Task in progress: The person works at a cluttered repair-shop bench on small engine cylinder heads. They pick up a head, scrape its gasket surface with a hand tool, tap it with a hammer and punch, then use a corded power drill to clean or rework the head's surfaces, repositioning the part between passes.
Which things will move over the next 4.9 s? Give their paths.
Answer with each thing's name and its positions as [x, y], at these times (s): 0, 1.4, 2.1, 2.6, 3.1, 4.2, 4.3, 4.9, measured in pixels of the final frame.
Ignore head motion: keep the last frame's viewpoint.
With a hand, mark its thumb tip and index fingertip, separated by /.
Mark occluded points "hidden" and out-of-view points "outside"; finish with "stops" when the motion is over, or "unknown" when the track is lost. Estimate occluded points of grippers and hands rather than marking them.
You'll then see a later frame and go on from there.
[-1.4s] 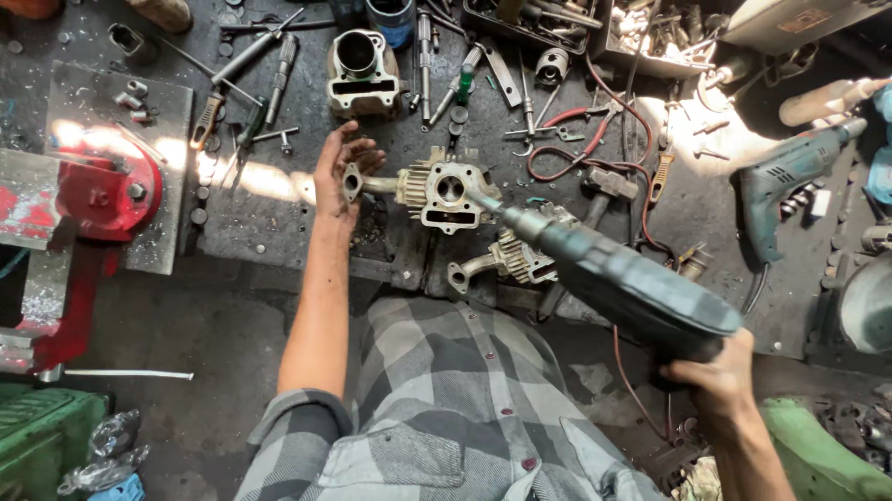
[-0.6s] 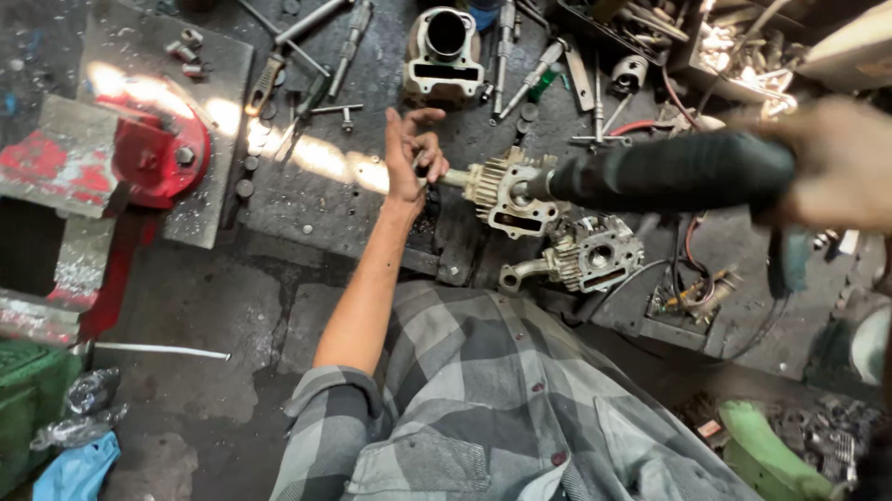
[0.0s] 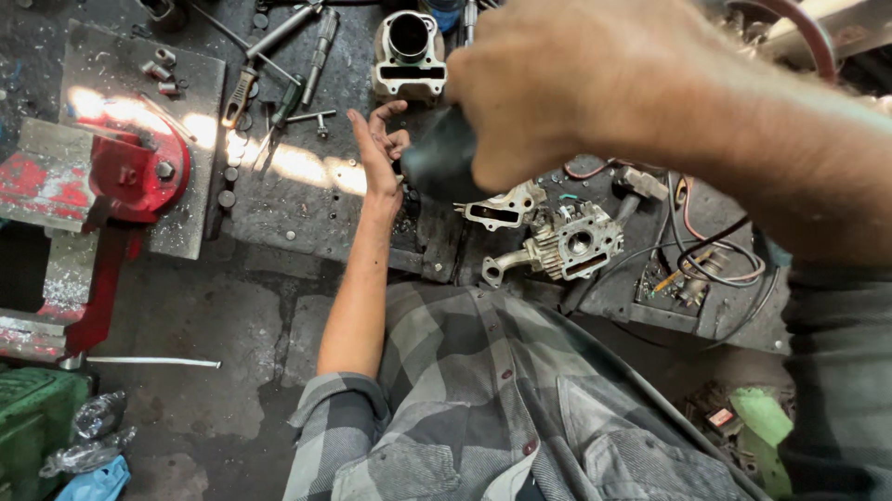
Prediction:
corded teal power drill with grinding bit: [449, 153] [638, 281] [616, 96] [508, 231] [571, 307] [543, 83] [521, 117] [577, 297]
left hand: [349, 108]/[405, 105] [356, 166]/[377, 149] [378, 140]/[404, 127] [378, 134]/[395, 133] [397, 147]/[408, 150] [398, 117]/[410, 138] [397, 120]/[409, 139] [399, 137]/[411, 152]
right hand: [515, 153]/[540, 121] [680, 362]/[679, 324] [702, 135]/[687, 105] [519, 268]/[527, 240] [617, 378]/[601, 277] [590, 98]/[599, 60] [546, 123]/[563, 75] [625, 364]/[602, 262]

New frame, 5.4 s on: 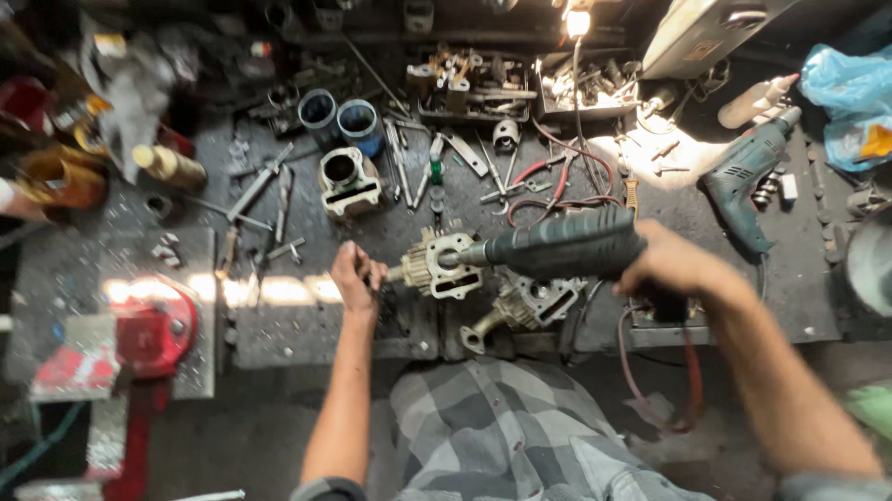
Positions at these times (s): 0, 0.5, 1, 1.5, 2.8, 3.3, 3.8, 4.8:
corded teal power drill with grinding bit: [569, 245] [443, 164] [450, 344] [547, 274] [491, 356] [579, 279] [457, 151] [572, 328]
left hand: [347, 242]/[360, 255] [342, 228]/[359, 245] [348, 229]/[362, 243] [352, 233]/[364, 249] [359, 232]/[373, 241] [361, 236]/[376, 240] [344, 249]/[363, 256] [337, 277]/[348, 261]
right hand: [623, 288]/[601, 260] [501, 137]/[494, 136] [507, 387]/[476, 308] [608, 318]/[576, 265] [559, 410]/[501, 319] [625, 328]/[601, 286] [528, 155]/[537, 142] [610, 391]/[601, 318]

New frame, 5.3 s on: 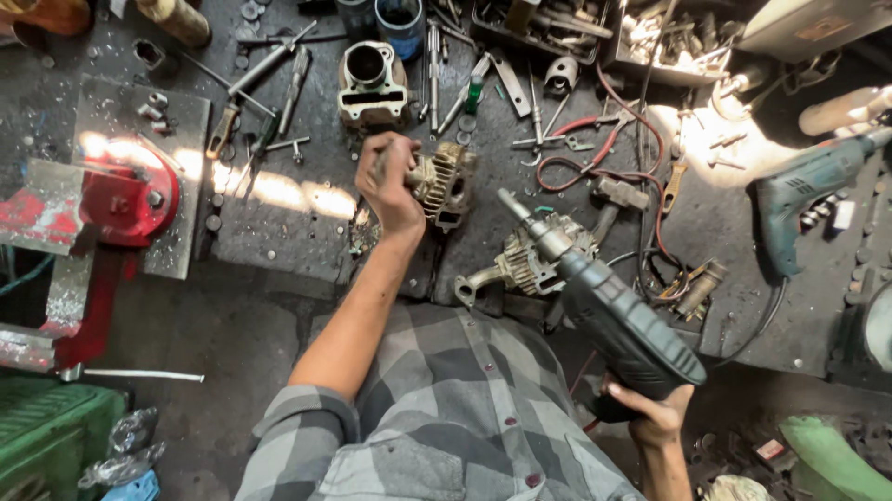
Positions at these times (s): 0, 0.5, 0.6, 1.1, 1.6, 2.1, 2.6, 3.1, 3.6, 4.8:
corded teal power drill with grinding bit: [620, 323] [579, 268] [585, 246] [500, 193] [516, 293] [597, 222] [487, 149] [502, 283] [592, 233] [511, 292]
left hand: [396, 147]/[398, 146] [421, 159]/[435, 141] [424, 159]/[436, 145] [424, 156]/[435, 139] [432, 160]/[446, 146] [415, 164]/[430, 145] [413, 156]/[431, 141] [417, 157]/[434, 140] [415, 156]/[432, 142] [412, 154]/[426, 142]
right hand: [617, 388]/[621, 356] [598, 331]/[613, 265] [615, 302]/[617, 226] [588, 223]/[538, 170] [566, 366]/[544, 260] [645, 284]/[628, 239] [566, 156]/[527, 133] [548, 361]/[532, 247] [632, 297]/[612, 221] [548, 359]/[543, 254]

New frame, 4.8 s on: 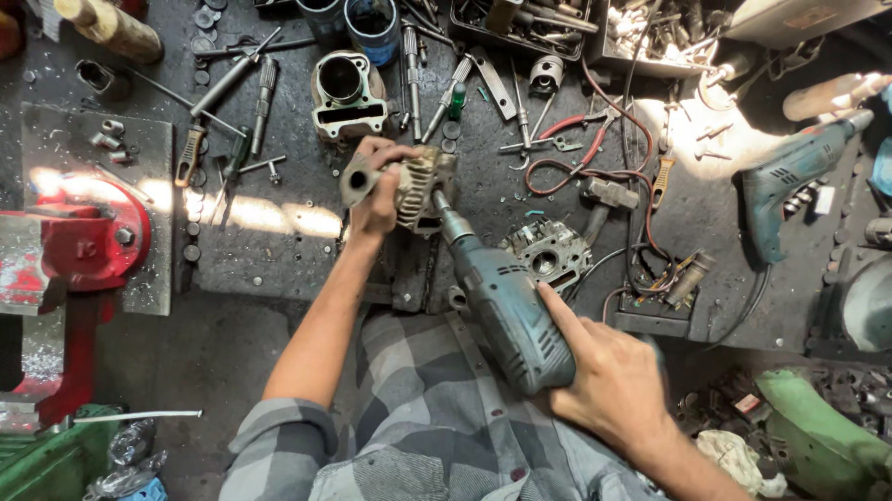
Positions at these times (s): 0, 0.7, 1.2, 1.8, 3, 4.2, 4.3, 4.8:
corded teal power drill with grinding bit: [510, 313] [548, 123] [433, 289] [537, 291] [471, 311] [431, 238] [444, 290] [522, 308]
finned metal cylinder head with intake pipe: [421, 189] [411, 188] [409, 185] [408, 187] [409, 185] [396, 178] [407, 179] [411, 185]
left hand: [396, 170]/[409, 154] [377, 171]/[395, 155] stops
right hand: [550, 377]/[540, 274] [634, 157]/[589, 125] [467, 307]/[447, 230] [563, 353]/[560, 267] [529, 378]/[488, 276] [505, 251]/[488, 211] [486, 308]/[454, 240] [555, 368]/[549, 280]

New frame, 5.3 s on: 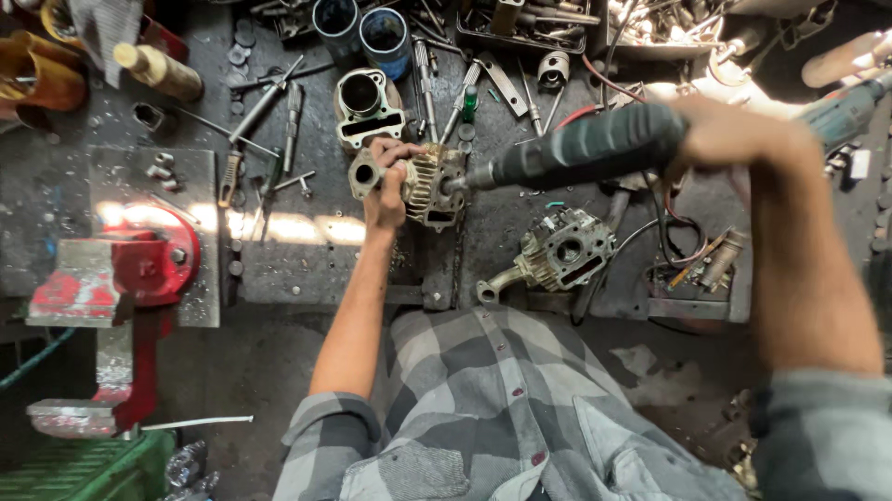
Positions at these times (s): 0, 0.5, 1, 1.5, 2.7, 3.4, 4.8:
corded teal power drill with grinding bit: [592, 147] [435, 245] [525, 297] [606, 200] [525, 302] [649, 289] [573, 281]
finned metal cylinder head with intake pipe: [433, 186] [410, 182] [432, 186] [436, 185] [437, 185] [456, 215] [324, 250]
left hand: [402, 169]/[417, 156] [399, 171]/[414, 156] [403, 174]/[416, 157] [406, 171]/[420, 156] [408, 166]/[424, 152] [397, 194]/[402, 178] [344, 277]/[299, 243]
right hand: [661, 184]/[627, 147] [505, 244]/[493, 197] [581, 357]/[549, 257] [658, 253]/[633, 209] [579, 358]/[547, 268] [649, 361]/[653, 330] [603, 345]/[596, 303]

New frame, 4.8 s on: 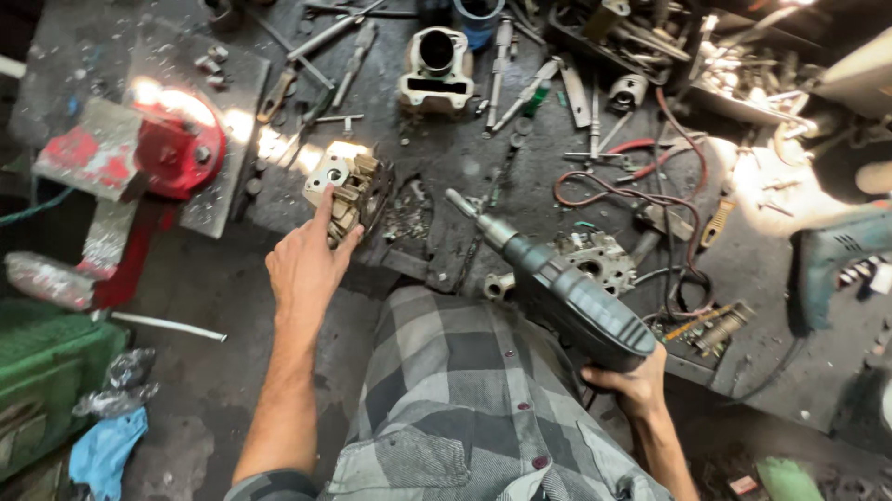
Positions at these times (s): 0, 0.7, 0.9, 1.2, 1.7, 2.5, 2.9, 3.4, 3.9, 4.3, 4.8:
corded teal power drill with grinding bit: [578, 303] [508, 243] [492, 230] [473, 268] [443, 319] [482, 236] [486, 215] [430, 329] [468, 282] [491, 236] [497, 254]
finned metal cylinder head with intake pipe: [351, 195] [342, 198] [340, 200] [340, 199] [341, 197] [333, 197] stops
left hand: [362, 228]/[329, 180] [345, 238]/[320, 197] [343, 239]/[320, 198] [344, 239]/[321, 198] [346, 234]/[323, 194] [337, 234]/[315, 196] [336, 236]/[314, 199] [335, 236]/[313, 199] [328, 238]/[311, 201] stops
right hand: [589, 373]/[594, 332] [550, 303]/[534, 250] [545, 286]/[517, 222] [506, 316]/[485, 236] [502, 377]/[460, 294] [537, 290]/[494, 217] [540, 266]/[515, 221] [485, 380]/[442, 309] [506, 337]/[481, 259] [537, 290]/[523, 268] [531, 305]/[512, 282]

